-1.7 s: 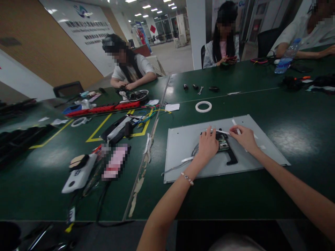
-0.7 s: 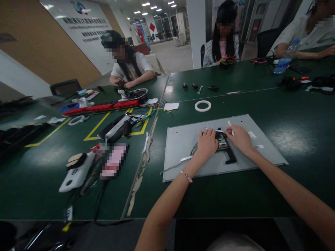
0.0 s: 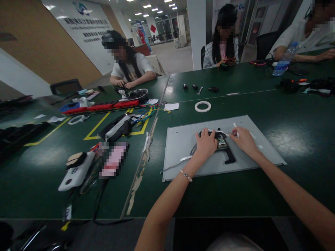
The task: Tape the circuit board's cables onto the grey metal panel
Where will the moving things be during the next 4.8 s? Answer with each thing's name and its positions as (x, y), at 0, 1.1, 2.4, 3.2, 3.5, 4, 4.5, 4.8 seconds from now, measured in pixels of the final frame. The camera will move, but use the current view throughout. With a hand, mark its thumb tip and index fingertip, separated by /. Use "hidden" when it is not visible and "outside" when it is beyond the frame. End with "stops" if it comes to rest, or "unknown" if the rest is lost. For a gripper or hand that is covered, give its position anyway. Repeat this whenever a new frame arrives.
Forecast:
white tape strip: (236, 129) (236, 129) (227, 142) (230, 151) stops
left hand: (215, 139)/(215, 131) (215, 138)/(212, 131) (223, 142)/(224, 141) (227, 152)/(228, 155) (225, 154)/(226, 156) (225, 155)/(224, 156) (226, 154)/(223, 154) (226, 154)/(221, 153)
right hand: (230, 135)/(232, 134) (232, 132)/(232, 133) (228, 139)/(225, 143) (234, 151)/(236, 153) (234, 151)/(237, 154) (233, 152)/(237, 155) (234, 151)/(240, 155) (232, 151)/(241, 155)

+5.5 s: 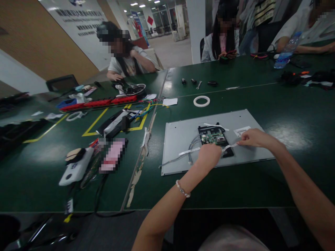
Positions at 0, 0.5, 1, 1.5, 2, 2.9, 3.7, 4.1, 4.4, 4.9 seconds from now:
white tape strip: (189, 151) (189, 151) (193, 150) (193, 151) (189, 152) (190, 150) (188, 143) stops
left hand: (217, 152)/(216, 155) (205, 154)/(201, 158) (186, 154)/(187, 152) (186, 153)/(188, 153) (186, 156)/(189, 156) (187, 151)/(187, 143) (179, 156)/(183, 146) (177, 156)/(187, 148) (178, 156)/(189, 147) (183, 154)/(187, 149)
right hand: (237, 143)/(245, 145) (236, 132)/(241, 136) (227, 134)/(230, 137) (213, 146)/(205, 141) (200, 154)/(190, 152) (198, 155)/(198, 155) (194, 151)/(191, 142) (191, 151)/(189, 150) stops

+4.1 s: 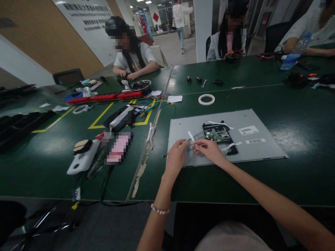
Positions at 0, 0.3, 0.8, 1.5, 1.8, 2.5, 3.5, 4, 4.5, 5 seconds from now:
left hand: (181, 151)/(191, 143) (182, 151)/(194, 143) (187, 149)/(191, 145) (187, 149)/(191, 141) (184, 148)/(191, 140) (182, 142)/(190, 141) (186, 140)/(187, 136) (191, 150)/(190, 138) (182, 143)/(191, 137) (183, 143)/(191, 137)

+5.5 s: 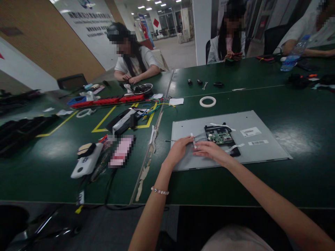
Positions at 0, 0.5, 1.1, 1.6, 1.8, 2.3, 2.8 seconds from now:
left hand: (184, 147)/(195, 140) (184, 147)/(195, 140) (192, 145)/(194, 136) (197, 149)/(195, 135) (197, 149)/(194, 134) (196, 148)/(193, 135) (193, 146)/(194, 138)
right hand: (198, 148)/(193, 146) (193, 160)/(191, 148) (195, 172)/(194, 154) (199, 171)/(196, 158) (199, 172)/(196, 159) (199, 172)/(194, 160) (199, 172)/(193, 161)

